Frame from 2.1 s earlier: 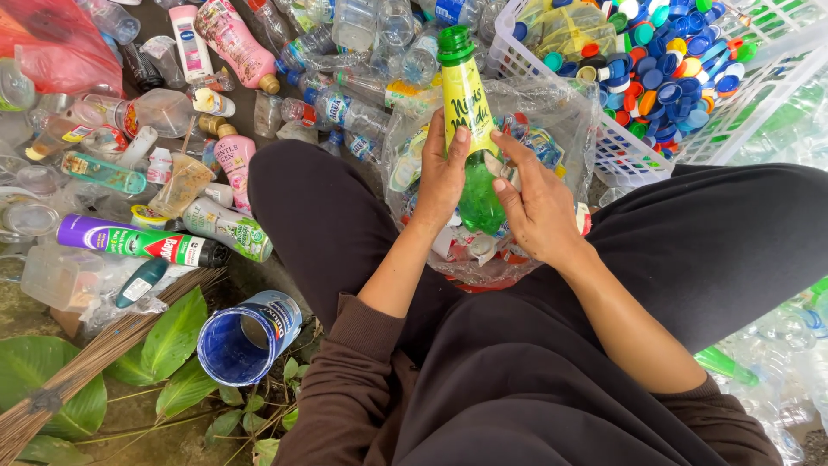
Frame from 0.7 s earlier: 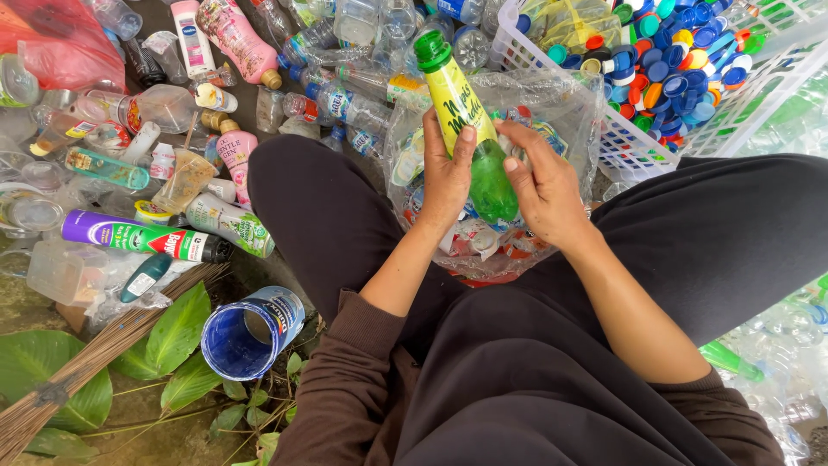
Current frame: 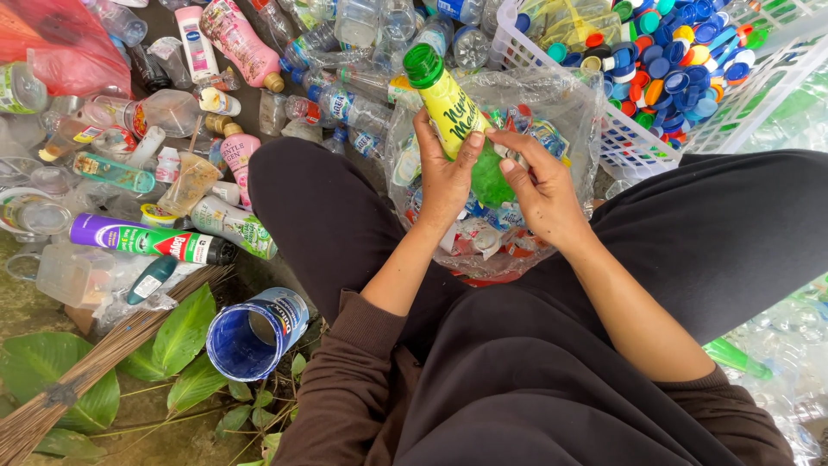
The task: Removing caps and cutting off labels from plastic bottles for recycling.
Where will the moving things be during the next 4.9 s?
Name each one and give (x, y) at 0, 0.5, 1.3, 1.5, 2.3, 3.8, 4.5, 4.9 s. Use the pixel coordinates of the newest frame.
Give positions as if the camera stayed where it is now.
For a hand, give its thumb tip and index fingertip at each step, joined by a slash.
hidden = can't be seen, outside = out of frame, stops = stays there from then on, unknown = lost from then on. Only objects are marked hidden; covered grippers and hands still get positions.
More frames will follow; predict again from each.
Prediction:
green plastic bottle with yellow label: (464, 131) (455, 131) (461, 131) (461, 131) (461, 149) stops
small metal cutter blade: (507, 153) (508, 153) (510, 152) (509, 149) (505, 158) (498, 174) (495, 175) (501, 164)
left hand: (476, 135)/(442, 101) (468, 138)/(438, 106) (474, 135)/(444, 100) (469, 137)/(443, 102) (494, 169)/(434, 113) (458, 143)/(462, 118) (461, 145)/(460, 122) (473, 148)/(453, 116)
right hand: (510, 159)/(490, 133) (520, 156)/(505, 118) (514, 148)/(494, 122) (516, 144)/(498, 119) (515, 163)/(496, 139) (505, 187)/(494, 141) (504, 189)/(494, 151) (506, 171)/(489, 148)

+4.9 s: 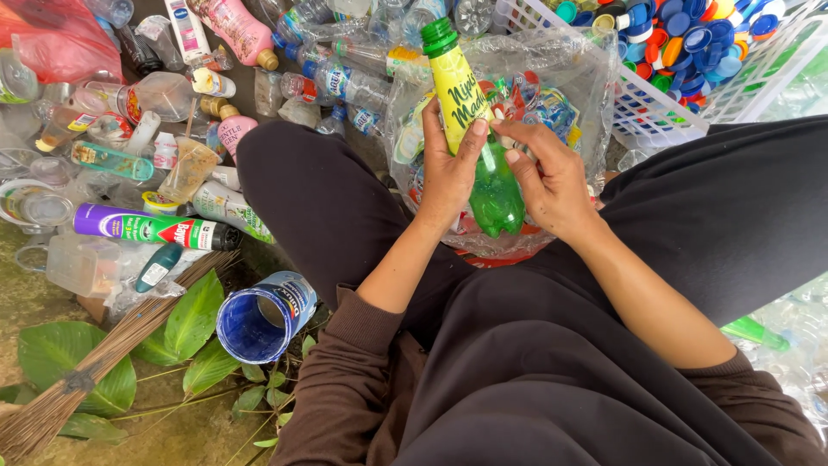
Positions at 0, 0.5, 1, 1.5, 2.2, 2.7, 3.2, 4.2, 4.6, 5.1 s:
green plastic bottle with yellow label: (471, 129) (464, 131) (475, 135) (477, 154) (461, 137) (466, 140) (439, 128) (478, 140) (482, 138) (473, 135)
small metal cutter blade: (507, 142) (502, 153) (523, 128) (514, 126) (509, 143) (505, 156) (534, 140) (502, 150) (513, 132) (506, 146)
left hand: (477, 126)/(455, 92) (466, 133)/(448, 99) (509, 169)/(454, 95) (493, 183)/(487, 121) (468, 145)/(453, 115) (476, 151)/(457, 114) (458, 138)/(431, 107) (475, 138)/(471, 113) (485, 139)/(471, 112) (490, 151)/(457, 108)
right hand: (512, 149)/(494, 125) (510, 167)/(494, 124) (529, 130)/(509, 108) (523, 124)/(505, 105) (522, 170)/(498, 127) (516, 164)/(493, 125) (542, 147)/(523, 126) (507, 162)/(493, 132) (531, 131)/(515, 105) (514, 164)/(499, 127)

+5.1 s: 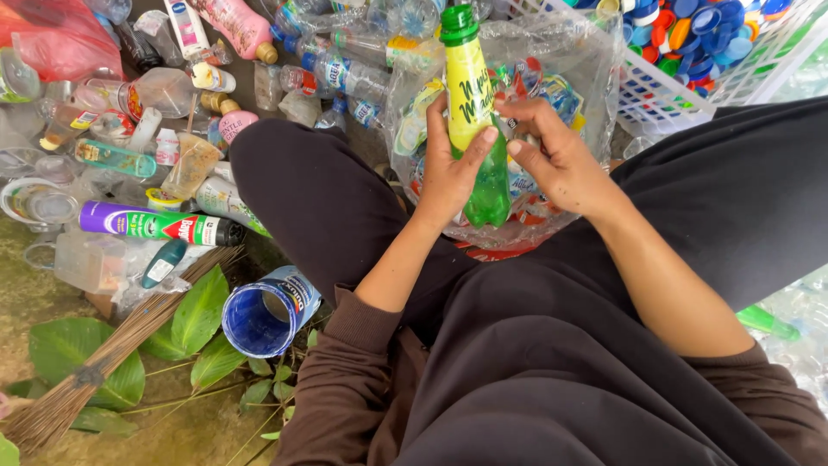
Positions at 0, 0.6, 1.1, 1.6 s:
green plastic bottle with yellow label: (474, 119) (486, 136) (470, 135) (484, 126)
small metal cutter blade: (507, 129) (533, 98) (522, 113) (510, 129)
left hand: (491, 136)/(457, 92) (501, 171)/(489, 110) (488, 171)/(482, 111) (494, 134)/(471, 85)
right hand: (516, 148)/(501, 110) (536, 114)/(523, 83) (532, 123)/(510, 106) (515, 142)/(503, 109)

